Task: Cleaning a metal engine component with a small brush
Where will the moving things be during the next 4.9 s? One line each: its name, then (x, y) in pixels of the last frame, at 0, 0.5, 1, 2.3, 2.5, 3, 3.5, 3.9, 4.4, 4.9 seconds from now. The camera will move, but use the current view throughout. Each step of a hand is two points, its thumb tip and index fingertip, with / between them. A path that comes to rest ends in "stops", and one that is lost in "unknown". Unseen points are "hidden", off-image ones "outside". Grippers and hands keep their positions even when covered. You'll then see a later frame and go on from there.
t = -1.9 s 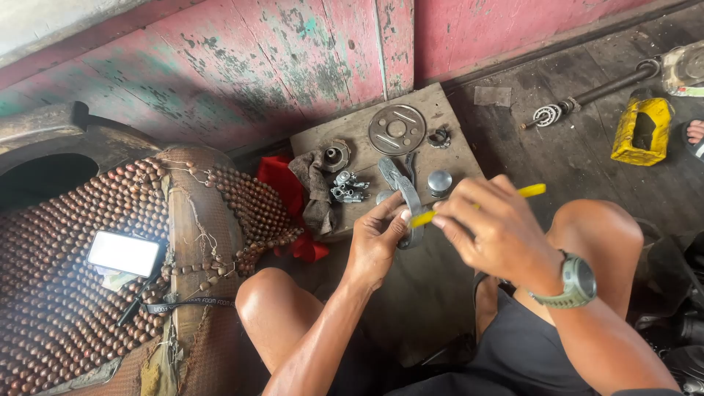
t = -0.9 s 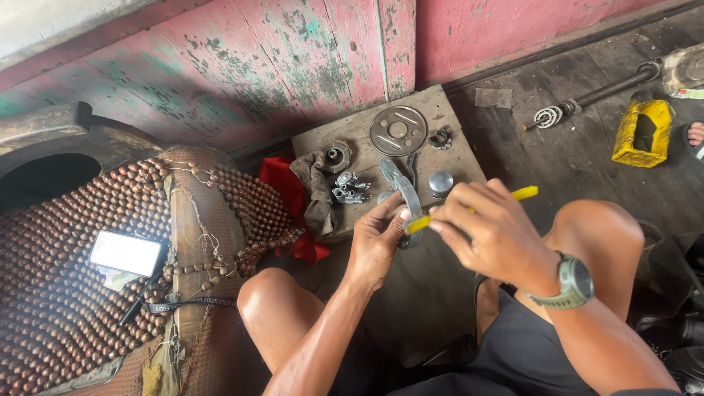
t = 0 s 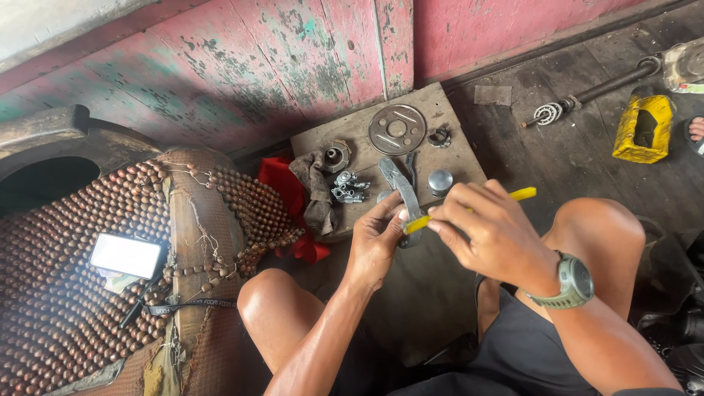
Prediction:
yellow-handled wire brush: (471, 209) (476, 204) (481, 198) (477, 205) (480, 200) (485, 198) (482, 203) (479, 204) (485, 199) (479, 206)
right hand: (432, 221)/(435, 221) (436, 215)/(438, 215) (441, 209)/(443, 208) (439, 218)/(438, 218) (442, 214)/(441, 214) (447, 210)/(448, 211) (443, 215)/(445, 217) (442, 219)/(442, 220) (449, 210)/(449, 213) (443, 221)/(442, 221)

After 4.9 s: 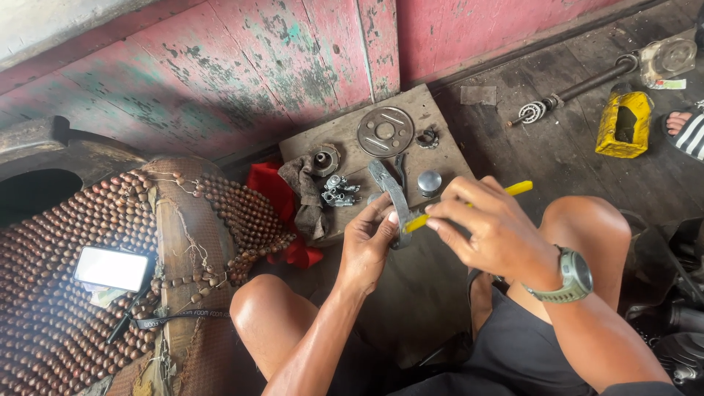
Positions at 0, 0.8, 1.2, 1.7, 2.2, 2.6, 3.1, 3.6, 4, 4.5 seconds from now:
right hand: (433, 222)/(433, 222) (429, 227)/(430, 229) (437, 213)/(436, 212) (429, 223)/(428, 219) (436, 213)/(435, 210) (427, 225)/(424, 222) (438, 213)/(434, 208) (433, 221)/(428, 213) (433, 219)/(429, 213) (439, 214)/(435, 207)

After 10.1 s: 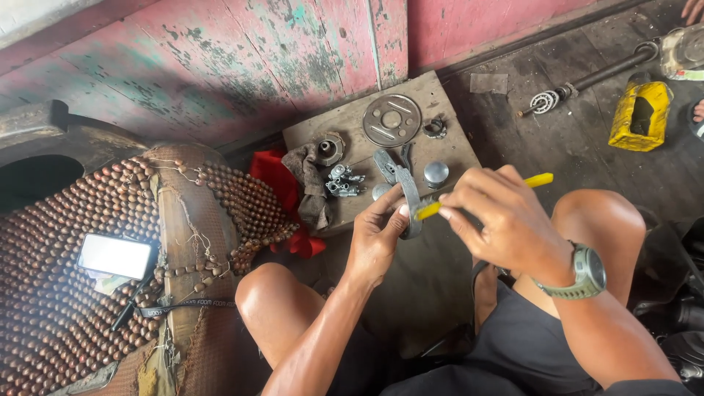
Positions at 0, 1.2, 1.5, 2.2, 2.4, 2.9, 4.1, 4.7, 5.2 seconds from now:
left hand: (405, 208)/(404, 185) (410, 213)/(409, 190) (411, 214)/(412, 191) (413, 216)/(413, 192) (412, 216)/(412, 192) (410, 214)/(411, 193) (416, 216)/(415, 193) stops

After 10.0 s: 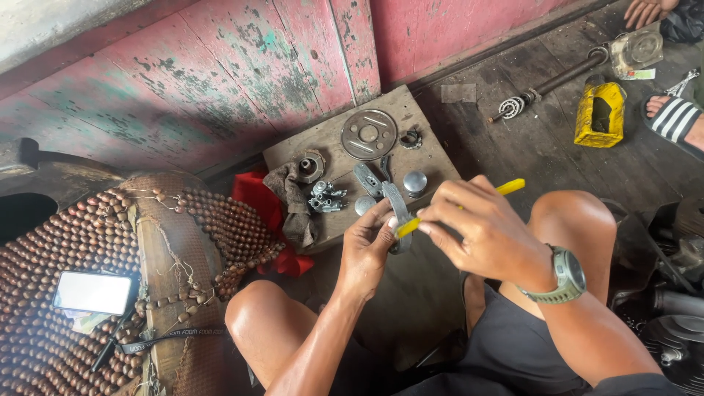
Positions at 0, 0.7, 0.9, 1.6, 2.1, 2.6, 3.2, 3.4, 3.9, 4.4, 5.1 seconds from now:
yellow-handled wire brush: (461, 207) (454, 212) (455, 209) (455, 209) (461, 202) (462, 200) (466, 198) (462, 203) (460, 205) (470, 193) (458, 201)
right hand: (425, 224)/(424, 226) (418, 228)/(419, 230) (423, 223)/(422, 223) (419, 224)/(420, 225) (425, 218)/(426, 220) (427, 216)/(428, 218) (429, 212)/(430, 216) (427, 217)/(426, 220) (424, 219)/(424, 223) (434, 204)/(434, 209) (423, 216)/(423, 220)

